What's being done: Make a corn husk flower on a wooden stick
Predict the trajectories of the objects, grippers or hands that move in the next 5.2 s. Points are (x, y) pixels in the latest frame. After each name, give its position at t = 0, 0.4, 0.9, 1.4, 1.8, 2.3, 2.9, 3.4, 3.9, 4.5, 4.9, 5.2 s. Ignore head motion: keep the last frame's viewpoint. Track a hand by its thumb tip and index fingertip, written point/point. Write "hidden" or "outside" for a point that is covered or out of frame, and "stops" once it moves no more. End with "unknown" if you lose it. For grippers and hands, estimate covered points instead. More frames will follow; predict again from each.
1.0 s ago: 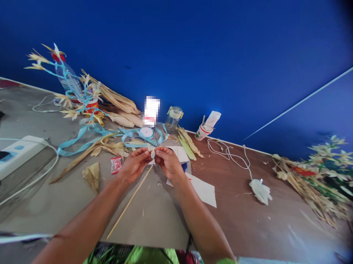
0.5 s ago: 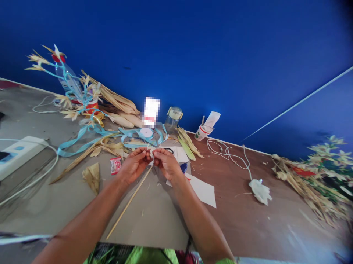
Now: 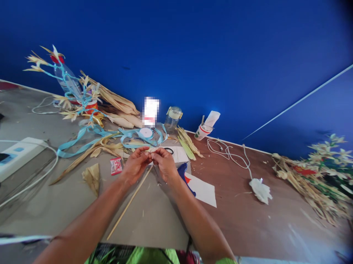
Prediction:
long pale green corn husk piece: hidden hidden hidden hidden hidden hidden (140, 160) (140, 160) (152, 152) (170, 140) (175, 140) (177, 137)
left hand: (151, 153)/(148, 148) (152, 153)/(151, 152) (153, 154)/(152, 155) (149, 151)/(148, 151) (148, 150)/(146, 150) (150, 153)/(147, 153) (141, 146)/(140, 144) (142, 147)/(140, 145) (139, 147)/(136, 145) (146, 152)/(143, 150) (133, 144)/(129, 141) (148, 156)/(149, 153)
right hand: (152, 154)/(152, 154) (152, 153)/(155, 153) (155, 152)/(156, 150) (155, 161)/(154, 160) (161, 164)/(161, 164) (157, 172)/(157, 169) (162, 153)/(159, 152) (159, 149)/(155, 150) (140, 160)/(140, 157) (172, 145)/(172, 140) (173, 150)/(171, 142) (171, 145)/(171, 147)

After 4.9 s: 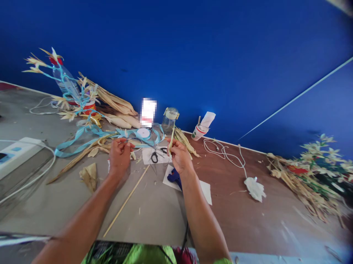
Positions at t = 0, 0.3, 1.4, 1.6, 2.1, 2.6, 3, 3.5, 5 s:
left hand: (131, 144)/(127, 141) (146, 156)/(146, 153) (145, 157)/(149, 158) (147, 158)/(150, 160) (145, 160)/(147, 162) (145, 160)/(147, 163) (145, 161)/(145, 164) (143, 159)/(143, 163) (132, 144)/(134, 142)
right hand: (170, 149)/(168, 141) (167, 145)/(168, 146) (166, 147)/(166, 148) (167, 147)/(167, 148) (167, 146)/(167, 148) (167, 147)/(166, 148) stops

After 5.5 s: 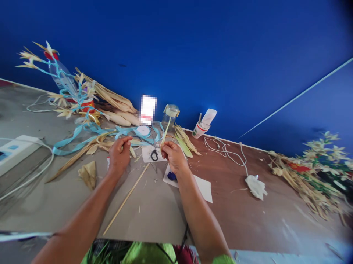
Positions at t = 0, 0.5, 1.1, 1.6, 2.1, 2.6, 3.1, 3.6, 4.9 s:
long pale green corn husk piece: (165, 136) (149, 146) (154, 141) (145, 144) (152, 142) (151, 141) (154, 145) (152, 146) (156, 143)
left hand: (129, 141)/(132, 138) (130, 140)/(131, 138) (150, 151)/(148, 148) (150, 151)/(147, 157) unknown
right hand: (162, 146)/(163, 148) (145, 156)/(147, 156) (150, 151)/(149, 153) (146, 152)/(150, 154) (149, 152)/(150, 155) (162, 146)/(160, 145) (151, 153)/(153, 159) (154, 153)/(152, 156) (157, 151)/(157, 143)

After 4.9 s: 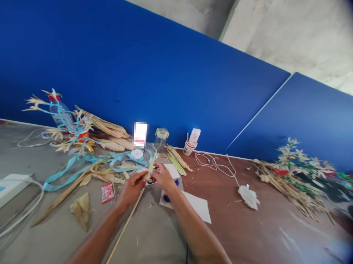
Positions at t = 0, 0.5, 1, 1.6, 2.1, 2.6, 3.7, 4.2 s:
black-handled scissors: (154, 175) (152, 173) (151, 173) (152, 171) (150, 173) (149, 173) (152, 170) (163, 166)
long pale green corn husk piece: (151, 165) (143, 163) (143, 162) (141, 156) (144, 154) (141, 152) (142, 159) (157, 160)
left hand: (148, 179)/(149, 172) (143, 175)/(144, 170) (144, 176)/(144, 169) (145, 167)/(145, 162) (147, 164)/(145, 160) (142, 161)/(140, 158) (146, 165)/(140, 159) (156, 170)/(153, 164)
right hand: (152, 173)/(152, 165) (152, 180)/(153, 175) (152, 178)/(153, 170) (157, 175)/(157, 170) (151, 175)/(151, 172) (146, 177)/(145, 176) (148, 173)/(150, 170) (158, 167)/(161, 161)

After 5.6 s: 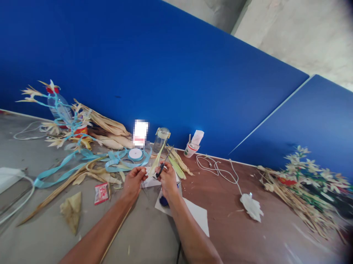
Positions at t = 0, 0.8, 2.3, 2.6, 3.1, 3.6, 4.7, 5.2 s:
black-handled scissors: (162, 167) (161, 167) (161, 166) (160, 166) (147, 176) stops
long pale green corn husk piece: (156, 161) (154, 162) (155, 163) (152, 161) (144, 155) stops
left hand: (148, 169)/(145, 171) (152, 172)/(151, 175) (148, 171)/(151, 170) (149, 171)/(147, 171) (142, 167)/(139, 168) stops
right hand: (157, 168)/(161, 162) (154, 170)/(159, 163) (156, 169)/(160, 163) (155, 168)/(158, 163) (142, 179)/(144, 173) (142, 181)/(143, 173) (144, 180)/(143, 173) (145, 180)/(142, 173)

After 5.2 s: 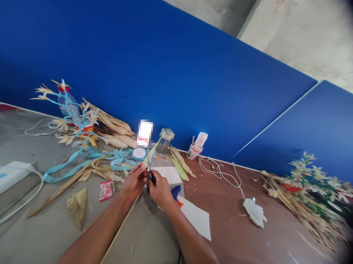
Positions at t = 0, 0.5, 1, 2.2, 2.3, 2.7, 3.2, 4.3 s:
long pale green corn husk piece: (149, 157) (149, 156) (147, 159) (137, 161) (138, 161) (137, 161) (140, 164) (143, 166)
left hand: (147, 167)/(145, 166) (144, 165)/(142, 168) (138, 161)/(135, 163) (135, 160)/(133, 160) (137, 160)/(135, 161) (138, 160)/(136, 161) (138, 159)/(137, 157) (141, 160)/(141, 158)
right hand: (149, 180)/(146, 173) (150, 180)/(147, 174) (148, 183)/(145, 177) (150, 185)/(145, 180) (150, 184)/(145, 178) (148, 186)/(143, 180) stops

